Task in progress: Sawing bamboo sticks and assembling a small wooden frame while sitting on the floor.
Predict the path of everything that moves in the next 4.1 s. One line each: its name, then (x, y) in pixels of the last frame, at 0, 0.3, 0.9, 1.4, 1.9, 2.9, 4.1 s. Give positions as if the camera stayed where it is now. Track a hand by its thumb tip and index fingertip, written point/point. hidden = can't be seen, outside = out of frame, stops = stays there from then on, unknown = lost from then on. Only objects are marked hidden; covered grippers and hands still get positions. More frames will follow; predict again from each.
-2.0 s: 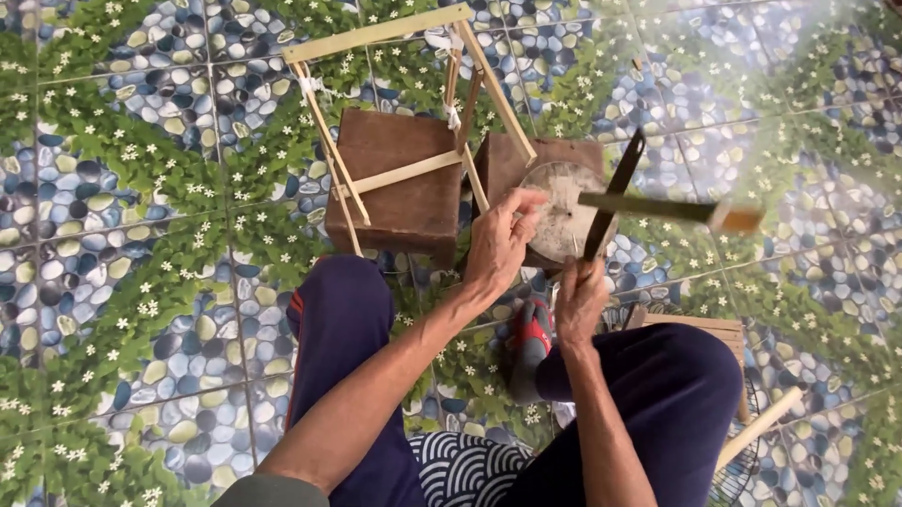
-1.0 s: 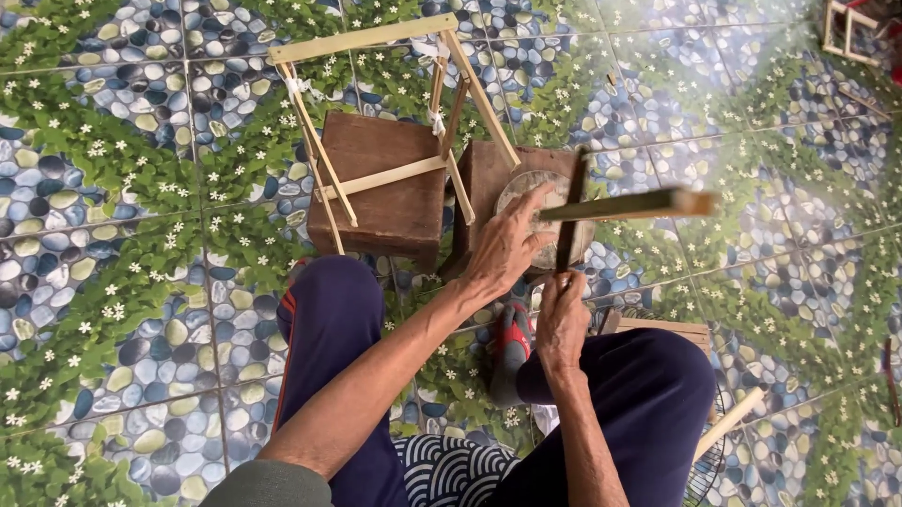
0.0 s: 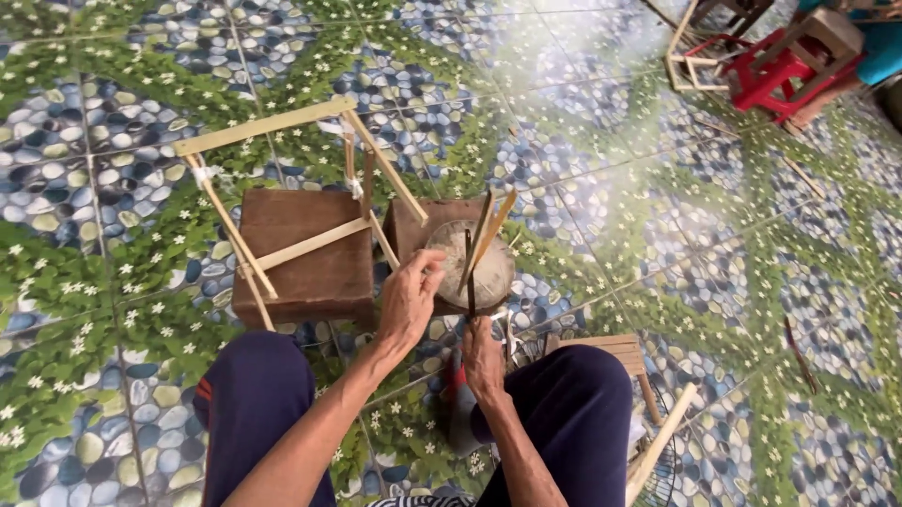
cleaver with wooden handle: (471, 279) (471, 292) (468, 304) (479, 279) (478, 282) (495, 263) (474, 320)
green-backed bamboo strip: (478, 239) (469, 246) (470, 277) (488, 251) (490, 243) (526, 248) (447, 255)
left hand: (442, 270)/(446, 257) (472, 271)/(454, 237) (483, 284)/(477, 273) (466, 261)/(465, 245) (460, 267)/(460, 252) (475, 278)/(462, 239) (465, 269)/(462, 256)
right hand: (468, 331)/(475, 333) (470, 353)/(479, 353) (461, 351)/(473, 350) (477, 327)/(483, 329) (478, 328)/(481, 327) (483, 321)/(492, 318) (465, 347)/(474, 355)

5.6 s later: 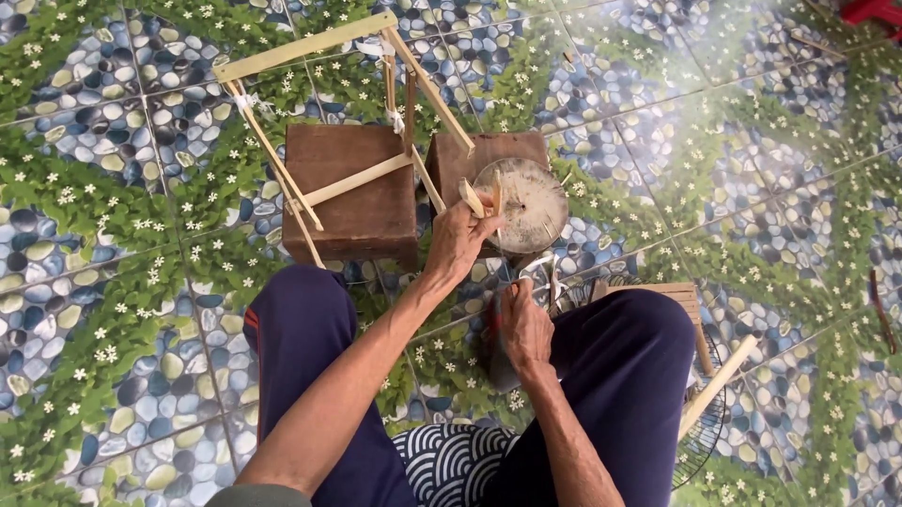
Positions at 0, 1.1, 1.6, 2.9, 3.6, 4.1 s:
cleaver with wooden handle: (510, 268) (558, 248) (565, 254) (523, 242) (541, 209) (536, 253)
green-backed bamboo strip: (474, 200) (475, 202) (528, 209) (515, 194) (558, 185) (495, 212)
left hand: (506, 220)/(493, 204) (512, 211)/(511, 199) (566, 222)/(558, 211) (531, 214)/(527, 173) (501, 217)/(502, 176) (526, 247)/(509, 205)
right hand: (501, 292)/(512, 295) (565, 308)/(562, 302) (559, 294)/(572, 290) (525, 282)/(535, 284) (539, 264)/(544, 270) (553, 307)/(563, 306)

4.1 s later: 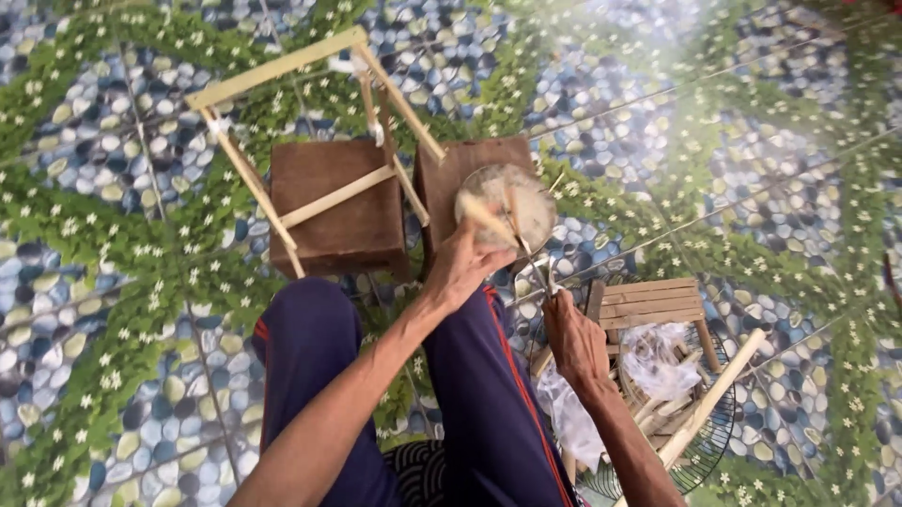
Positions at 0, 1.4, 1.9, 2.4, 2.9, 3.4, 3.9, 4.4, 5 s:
cleaver with wooden handle: (530, 256) (532, 267) (504, 245) (591, 255) (547, 288) (495, 340) (491, 326) (488, 328) (577, 325)
green-backed bamboo strip: (486, 218) (493, 242) (536, 259) (536, 259) (536, 259) hidden hidden hidden (571, 243)
left hand: (513, 252)/(495, 212) (498, 251)/(493, 239) (500, 236)/(488, 218) (507, 263)/(510, 254) (513, 279)/(519, 269) (509, 292)/(515, 284) (514, 304)/(516, 311) (516, 296)/(521, 294) (535, 285)/(539, 272)
right hand: (549, 310)/(560, 309) (545, 328)/(551, 300) (515, 288)/(518, 270) (554, 291)/(559, 286) (520, 313)/(520, 313) (508, 302)/(506, 310) (507, 283)/(506, 291) (500, 300)/(500, 307) (561, 310)/(565, 301)

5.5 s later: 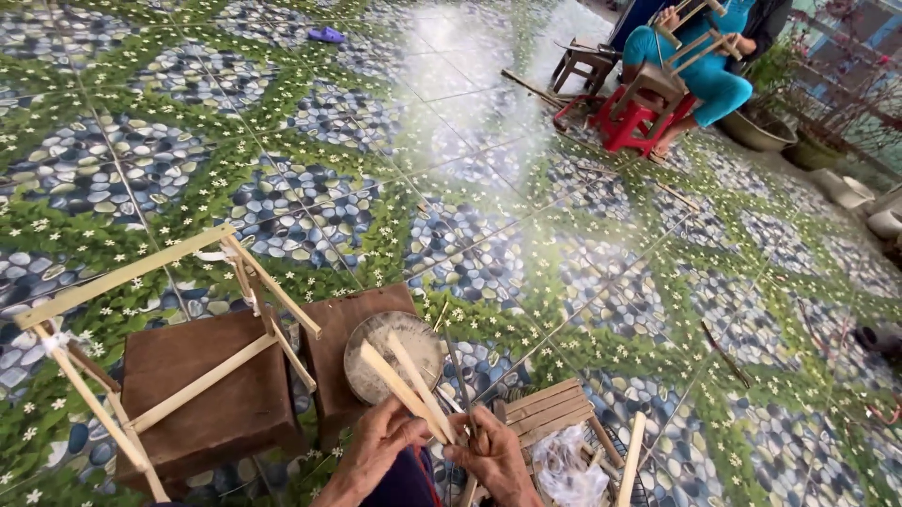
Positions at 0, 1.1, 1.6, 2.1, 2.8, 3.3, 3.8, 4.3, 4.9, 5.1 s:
cleaver with wooden handle: (462, 394) (321, 321) (377, 326) (416, 281) (427, 256) (419, 318) (407, 314) (413, 314) (409, 344) (402, 330)
green-backed bamboo strip: (400, 389) (250, 383) (272, 403) (277, 404) (320, 356) (348, 361) (357, 356) (363, 356) (354, 361) (350, 353)
thin yellow bamboo sliver: (420, 383) (295, 314) (367, 272) (400, 284) (360, 268) (400, 309) (416, 332) (427, 323) (579, 348) (640, 359)
left hand: (421, 426)/(425, 396) (305, 384)/(289, 375) (320, 394)/(309, 390) (327, 398)/(312, 394) (320, 351)/(313, 346) (365, 346)/(349, 325) (381, 357)/(373, 342) (384, 355)/(378, 343) (373, 362)/(370, 348) (371, 357)/(362, 343)
right hand: (445, 451)/(456, 438) (328, 390)/(347, 381) (353, 362)/(367, 372) (372, 350)/(379, 359) (381, 327)/(396, 322) (414, 362)/(433, 348) (418, 385)/(427, 362) (405, 395)/(415, 386) (415, 401)/(426, 413) (405, 399)/(419, 400)

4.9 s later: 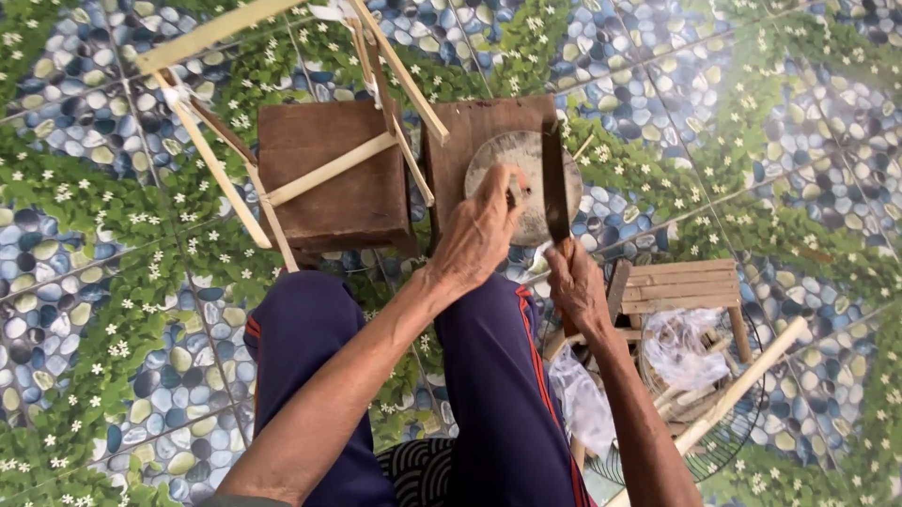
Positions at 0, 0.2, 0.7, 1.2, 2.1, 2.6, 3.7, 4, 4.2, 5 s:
cleaver with wooden handle: (555, 190) (557, 172) (525, 233) (516, 224) (686, 128) (603, 141) (559, 94) (546, 120) (565, 120) (602, 103)
green-backed bamboo strip: (513, 193) (510, 183) (516, 179) (495, 186) (479, 182) (449, 199) (468, 285) (415, 206) (388, 189) (392, 182)
thin yellow bamboo sliver: (803, 257) outside stops
left hand: (522, 200)/(522, 183) (523, 194)/(517, 175) (529, 191)/(520, 170) (504, 191)/(498, 169) (408, 195)/(410, 172) (400, 204)/(412, 188) (475, 238)/(475, 243) (391, 182)/(404, 171) (332, 175)/(351, 161) (321, 173)/(338, 157)
right hand: (549, 252)/(555, 266) (543, 248)/(557, 253) (529, 274)/(542, 279) (526, 280)/(536, 281) (620, 174)/(609, 171) (561, 198)/(553, 187) (501, 194)/(510, 218) (507, 216)/(513, 221) (507, 223)/(520, 209) (522, 213)/(534, 202)

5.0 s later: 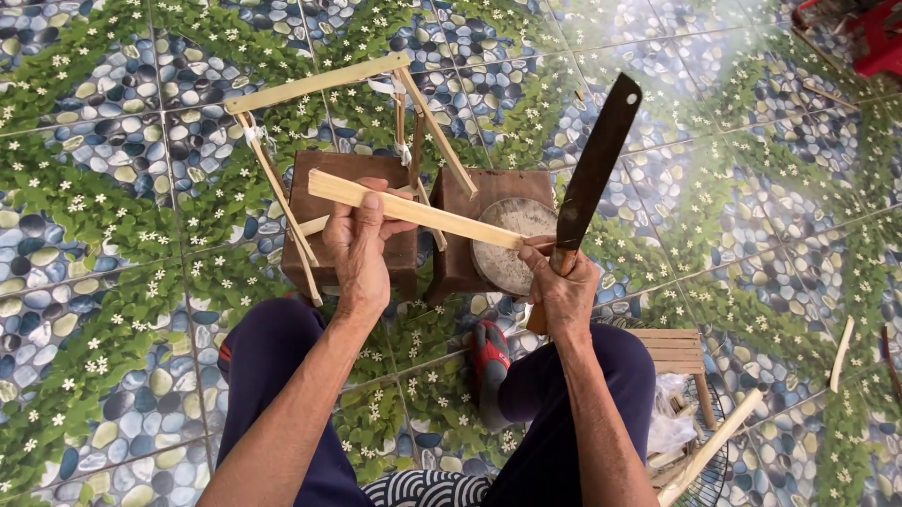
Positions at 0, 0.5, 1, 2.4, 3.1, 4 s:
cleaver with wooden handle: (592, 172) (587, 167) (634, 194) (516, 220) (566, 184) (520, 197)
green-backed bamboo strip: (419, 214) (430, 213) (456, 224) (500, 191) (526, 228) (518, 197)
left hand: (367, 197)/(380, 187) (383, 199)/(395, 187) (406, 214)/(414, 203) (462, 244)/(470, 214) (483, 267)/(499, 244) (479, 259)/(489, 234)
right hand: (523, 254)/(532, 246) (535, 239)/(546, 249) (593, 229)/(570, 237) (525, 277)/(544, 239) (566, 247)/(585, 212) (536, 252)/(551, 213)

